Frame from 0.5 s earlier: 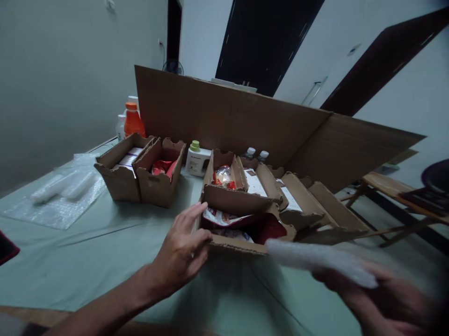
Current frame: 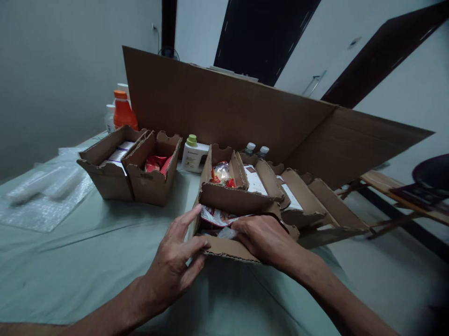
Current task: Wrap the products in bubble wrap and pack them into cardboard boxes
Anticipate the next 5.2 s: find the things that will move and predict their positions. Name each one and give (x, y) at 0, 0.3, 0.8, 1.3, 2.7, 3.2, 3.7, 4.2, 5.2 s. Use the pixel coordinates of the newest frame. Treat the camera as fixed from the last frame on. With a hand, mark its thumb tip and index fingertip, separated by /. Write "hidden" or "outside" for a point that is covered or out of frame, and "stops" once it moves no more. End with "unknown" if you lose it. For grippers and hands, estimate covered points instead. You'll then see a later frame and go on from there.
bubble wrap strip: (228, 233) (226, 237) (221, 243) (217, 250) stops
cardboard box with maroon and white packets: (239, 229) (240, 227) (244, 232) (218, 248) (192, 266) (197, 226) (192, 223) (188, 208) (184, 171)
left hand: (197, 248)/(210, 246) (197, 246)/(210, 244) (195, 244)/(185, 209) (178, 259)/(168, 224) (142, 232)/(145, 204) (179, 257)/(170, 225) (167, 275)/(166, 221) (177, 242)/(168, 203) (184, 230)/(186, 206)

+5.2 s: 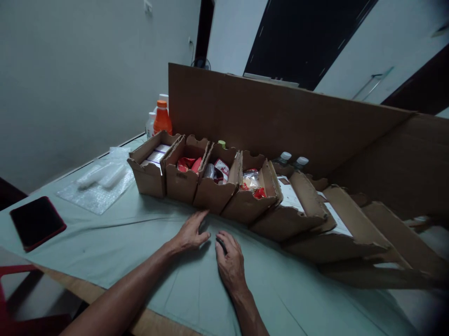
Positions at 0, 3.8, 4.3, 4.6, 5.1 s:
bubble wrap strip: (113, 175) (122, 218) (172, 276) (181, 273) (197, 285)
left hand: (207, 235)/(211, 212) (113, 237)/(109, 241) (156, 310)/(166, 302) (145, 285)/(153, 274) (135, 264)/(137, 252)

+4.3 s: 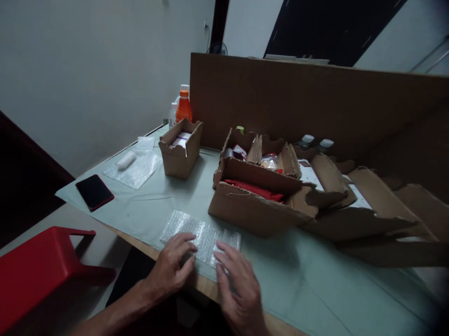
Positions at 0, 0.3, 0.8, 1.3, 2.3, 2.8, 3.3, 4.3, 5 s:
bubble wrap strip: (201, 237) (205, 239) (219, 249) (220, 253) (189, 241) (188, 228) (191, 220) (190, 222) (187, 234)
left hand: (190, 257)/(198, 253) (179, 243)/(184, 236) (170, 227)/(170, 219) (167, 227)/(167, 228) (198, 187)/(205, 180) (162, 265)/(178, 243) (173, 238)/(180, 222) (178, 248)/(185, 232) (173, 249)/(183, 231)
right hand: (220, 265)/(209, 254) (219, 262)/(215, 249) (280, 285)/(281, 273) (264, 266)/(273, 256) (179, 301)/(178, 281) (188, 275)/(185, 256) (199, 264)/(187, 246) (203, 250)/(193, 241) (199, 253)/(192, 242)

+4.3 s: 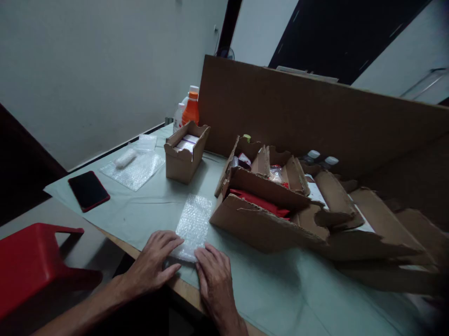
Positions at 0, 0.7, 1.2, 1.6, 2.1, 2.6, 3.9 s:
bubble wrap strip: (190, 231) (187, 246) (190, 238) (191, 253) (210, 278) (331, 260) (235, 198)
left hand: (176, 260)/(184, 243) (170, 262)/(183, 241) (174, 240)/(173, 224) (191, 261)/(195, 249) (200, 276)/(210, 254) (224, 218)/(231, 217) (223, 219)/(210, 187)
right hand: (202, 263)/(192, 253) (198, 266)/(192, 254) (198, 258)/(194, 245) (201, 266)/(199, 255) (220, 283)/(218, 278) (351, 263)/(352, 247) (329, 252)/(339, 237)

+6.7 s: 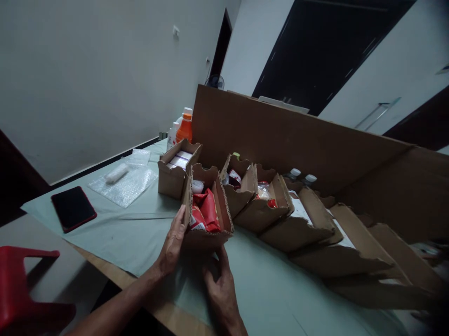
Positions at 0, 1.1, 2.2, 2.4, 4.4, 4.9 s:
cardboard box with red packets: (206, 210) (204, 182) stops
cardboard box with white cartons: (178, 169) (178, 169) (178, 169) (179, 167) hidden (263, 235)
left hand: (182, 224)/(185, 207) (187, 200)/(184, 193) (176, 182)/(179, 169) (174, 173)/(178, 171) (150, 197)/(151, 188) (119, 183)/(121, 179)
right hand: (205, 265)/(217, 238) (204, 240)/(201, 231) stops

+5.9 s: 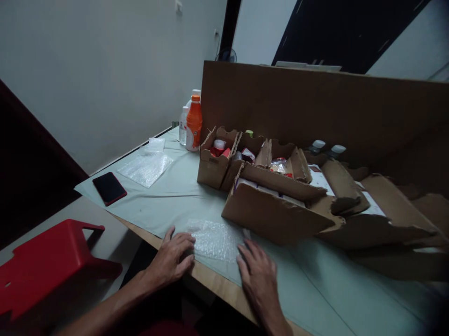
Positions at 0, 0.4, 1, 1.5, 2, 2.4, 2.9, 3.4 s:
bubble wrap strip: (214, 240) (224, 245) (213, 241) (210, 236) (204, 219) (205, 231) (222, 245) (235, 256)
left hand: (190, 258)/(195, 256) (187, 233)/(185, 222) (187, 205)/(191, 202) (186, 260)/(205, 238) (193, 236)/(196, 222) (219, 268)/(227, 252) (223, 264)/(238, 245) (222, 277)/(228, 247)
right hand: (240, 255)/(236, 247) (264, 252)/(267, 246) (230, 272)/(234, 260) (221, 267)/(217, 262) (224, 255)/(217, 243) (236, 249)/(224, 229) (232, 259)/(229, 236) (252, 273)/(256, 252)

